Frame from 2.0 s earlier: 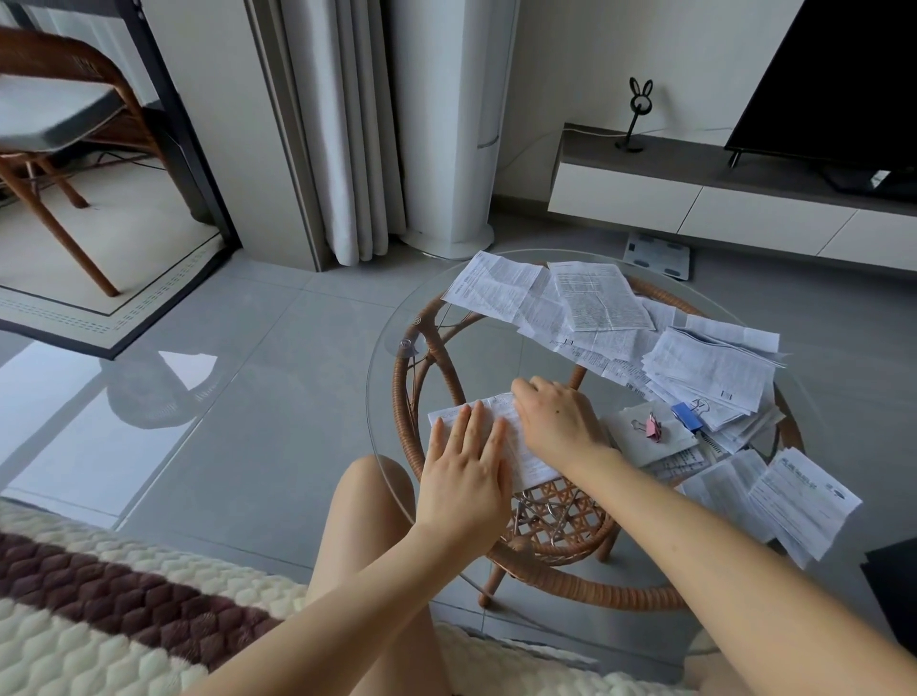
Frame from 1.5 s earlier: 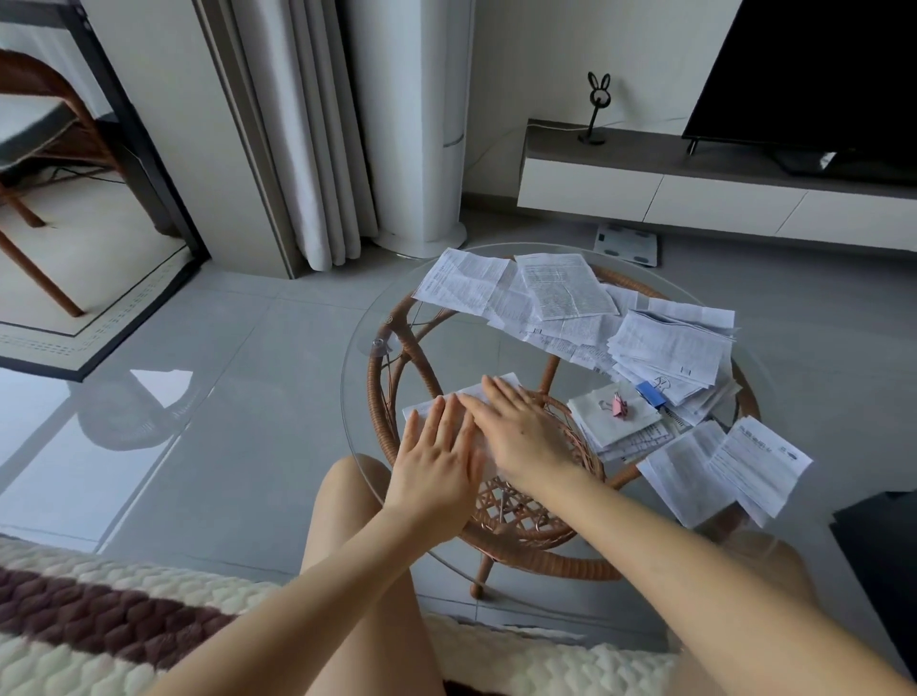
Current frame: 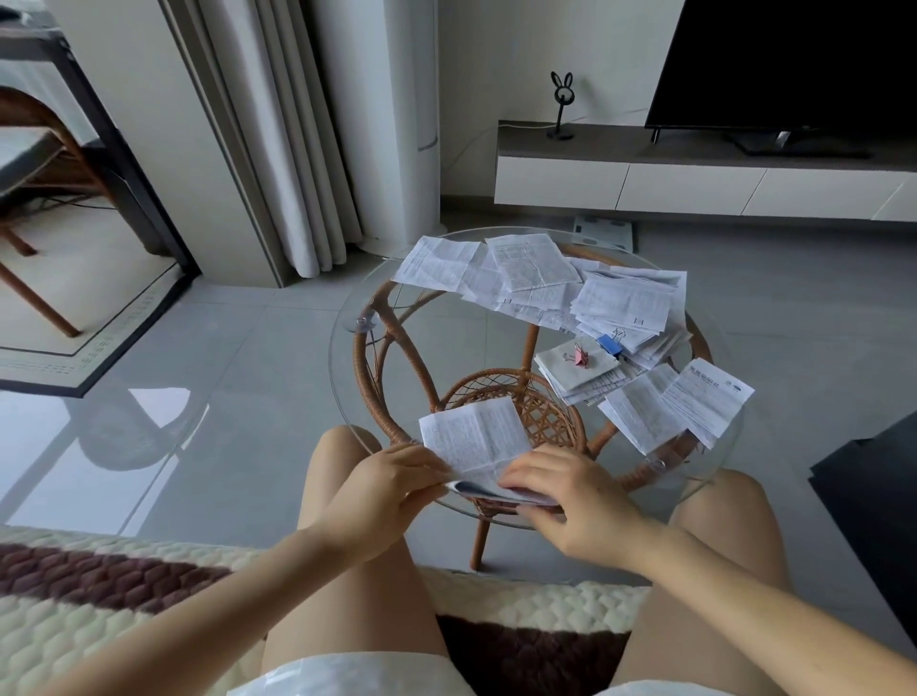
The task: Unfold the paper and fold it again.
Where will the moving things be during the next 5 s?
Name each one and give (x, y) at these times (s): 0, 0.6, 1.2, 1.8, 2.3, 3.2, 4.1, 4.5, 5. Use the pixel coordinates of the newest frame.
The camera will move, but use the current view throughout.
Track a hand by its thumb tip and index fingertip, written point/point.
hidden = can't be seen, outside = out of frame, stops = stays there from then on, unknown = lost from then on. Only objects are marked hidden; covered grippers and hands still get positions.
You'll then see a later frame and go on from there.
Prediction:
white printed leaflet: (481, 452) (469, 443) (467, 442) (471, 446) (460, 456) (464, 471) (644, 296) (619, 311) (621, 317)
left hand: (455, 479)/(454, 485) (428, 450)/(419, 472) (421, 464)/(455, 463) (417, 470)/(450, 451) (452, 460)/(452, 450) (421, 496)/(432, 484) (591, 303)/(620, 303) (615, 334)/(609, 326) (606, 323)/(616, 312)
right hand: (513, 505)/(496, 482) (480, 415)/(497, 426) (479, 407)/(480, 405) (478, 403)/(479, 398) (469, 444)/(471, 422) (565, 421)/(553, 379) (678, 329)/(652, 319) (625, 312)/(617, 287) (618, 327)/(619, 293)

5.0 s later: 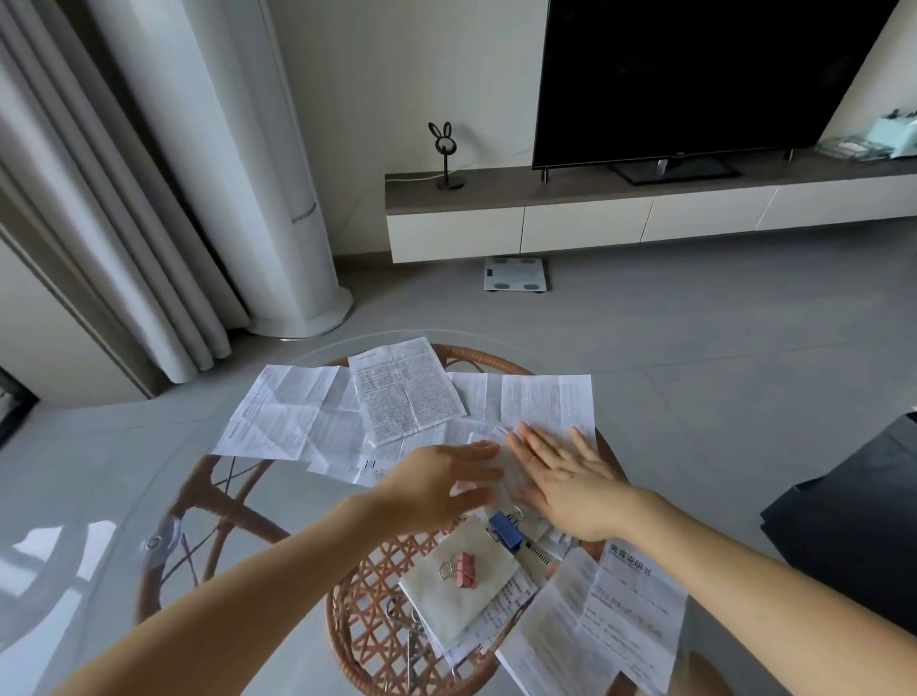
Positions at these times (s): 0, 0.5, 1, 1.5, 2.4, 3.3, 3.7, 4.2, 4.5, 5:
small printed leaflet with heading: (405, 389) (410, 384) (402, 354) (218, 665) outside outside outside outside outside outside
left hand: (495, 482)/(509, 457) (388, 422)/(412, 400) (304, 410)/(358, 373) outside outside outside outside outside outside outside
right hand: (512, 483)/(509, 429) (506, 475)/(500, 413) (476, 429)/(478, 343) (338, 647)/(304, 617) (306, 689)/(330, 695) (300, 654)/(327, 674) (293, 661)/(323, 647) outside/(305, 681) outside outside

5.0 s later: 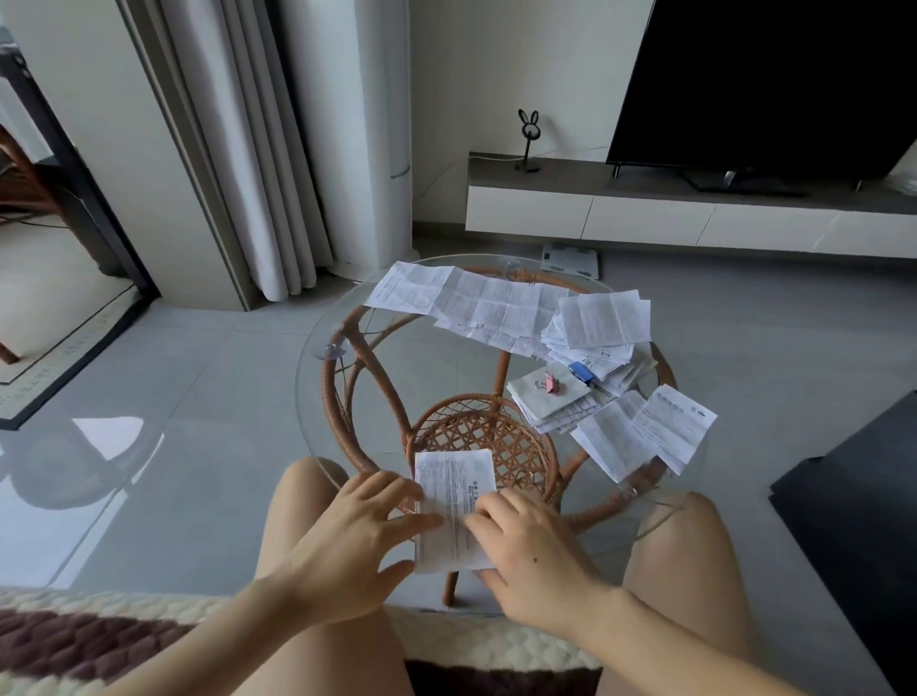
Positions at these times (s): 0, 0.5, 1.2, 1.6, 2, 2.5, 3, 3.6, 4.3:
small printed leaflet with heading: (456, 509) (465, 481) (469, 479) (474, 483) (480, 470) (524, 347) (543, 375) stops
long creased printed sheet: (504, 303) (504, 303) (504, 303) (504, 303) (504, 303) (504, 303) (504, 303) (504, 303) (525, 287)
pink binder clip: (552, 383) (552, 383) (552, 383) (552, 383) (552, 383) (554, 381) (577, 368) (553, 382) (553, 382)
left hand: (418, 568)/(441, 526) (439, 482)/(427, 498) (440, 473)/(443, 459) (446, 476)/(455, 436) (462, 466)/(463, 442) (501, 373)/(509, 376) (511, 383)/(514, 398) (493, 323)/(493, 318) (464, 319)/(480, 306)
right hand: (476, 577)/(470, 537) (483, 478)/(504, 498) (496, 461)/(501, 455) (489, 462)/(502, 445) (495, 450)/(493, 431) (551, 374)/(549, 367) (586, 359)/(579, 353) (579, 365)/(547, 341) (561, 355)/(564, 321)

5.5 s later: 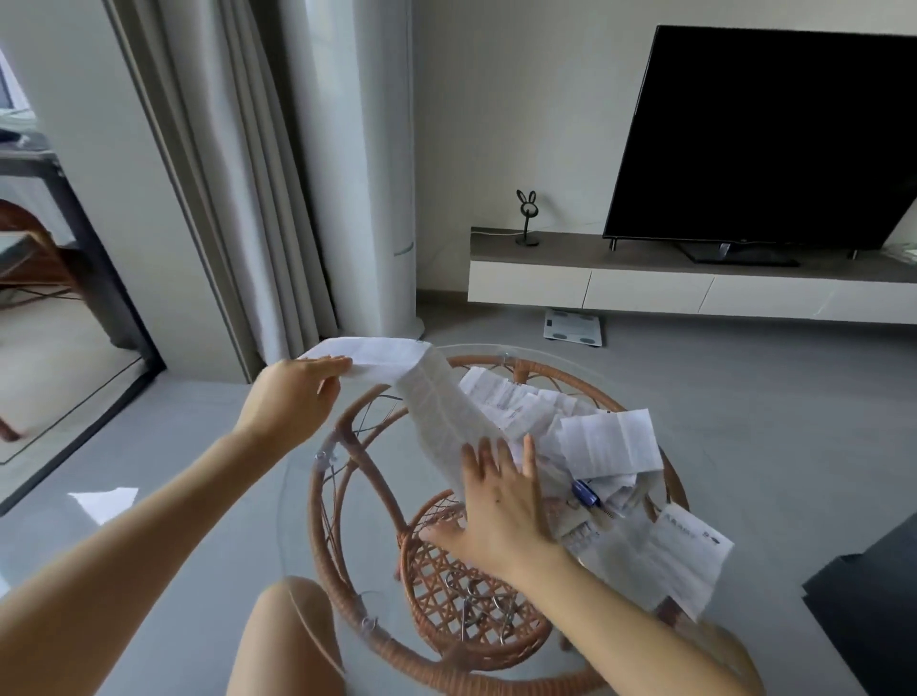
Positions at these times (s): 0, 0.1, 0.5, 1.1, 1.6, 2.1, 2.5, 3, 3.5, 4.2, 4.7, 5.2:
long creased printed sheet: (438, 399) (420, 395) (360, 346) (406, 608) (413, 579) (383, 584) (359, 589) (391, 628) (392, 574) (393, 563) stops
left hand: (329, 368)/(348, 354) (304, 368)/(324, 354) (241, 362)/(263, 342) (347, 533)/(374, 515) (328, 576)/(352, 588) (336, 555)/(317, 534) (286, 578)/(253, 578) (296, 609)/(295, 611) (399, 535)/(387, 506) (401, 574)/(395, 507) (396, 580)/(394, 507) (393, 587)/(398, 515)
right hand: (418, 517)/(464, 434) (429, 508)/(450, 451) (457, 398)/(456, 396) (460, 577)/(455, 571) (389, 485)/(386, 489) (372, 488)/(380, 484) (408, 484)/(413, 479) (493, 561)/(516, 608) (478, 582)/(481, 640) (482, 562)/(489, 603) (481, 574)/(487, 604) (481, 576)/(489, 601)

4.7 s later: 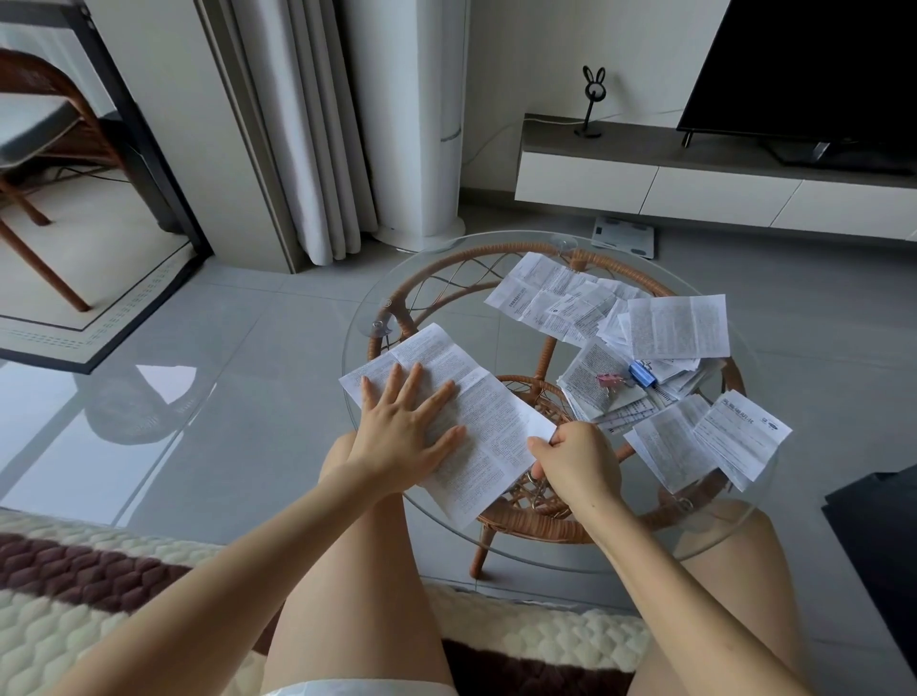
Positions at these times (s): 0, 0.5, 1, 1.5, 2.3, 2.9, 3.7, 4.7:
long creased printed sheet: (453, 416) (454, 418) (441, 421) (441, 425) (435, 419) (435, 407) (463, 427) (486, 438)
left hand: (463, 426)/(455, 371) (460, 432)/(460, 376) (459, 428)/(454, 380) (429, 380)/(420, 350) (415, 350)/(421, 326) (384, 362)/(383, 361) (353, 436)/(396, 405) (490, 462)/(498, 432)
right hand: (537, 435)/(541, 461) (536, 438)/(542, 459) (440, 388)/(444, 368) (433, 407)/(444, 385) (429, 411)/(439, 366) (427, 412)/(440, 395) (509, 457)/(498, 448) (532, 444)/(553, 456)

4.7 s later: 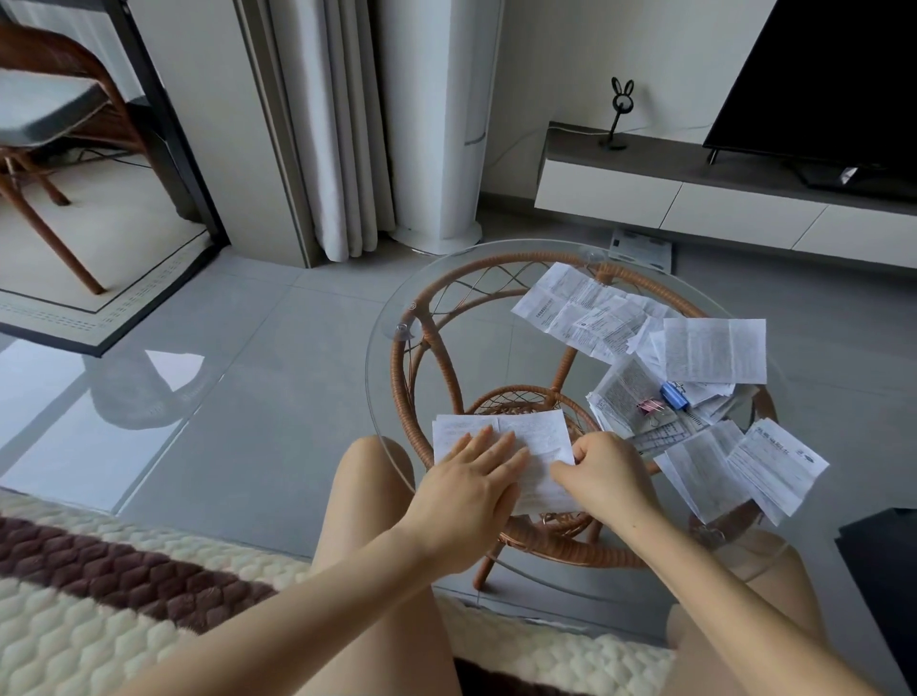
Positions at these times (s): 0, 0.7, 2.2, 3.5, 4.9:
long creased printed sheet: (512, 453) (512, 457) (506, 472) (518, 474) (524, 478)
left hand: (518, 479)/(523, 447) (513, 478)/(520, 452) (458, 541)/(476, 494) (488, 467)/(470, 428) (463, 483)/(526, 456)
right hand: (557, 462)/(582, 477) (553, 454)/(579, 469) (582, 507)/(567, 455) (554, 466)/(584, 506) (559, 491)/(563, 459)

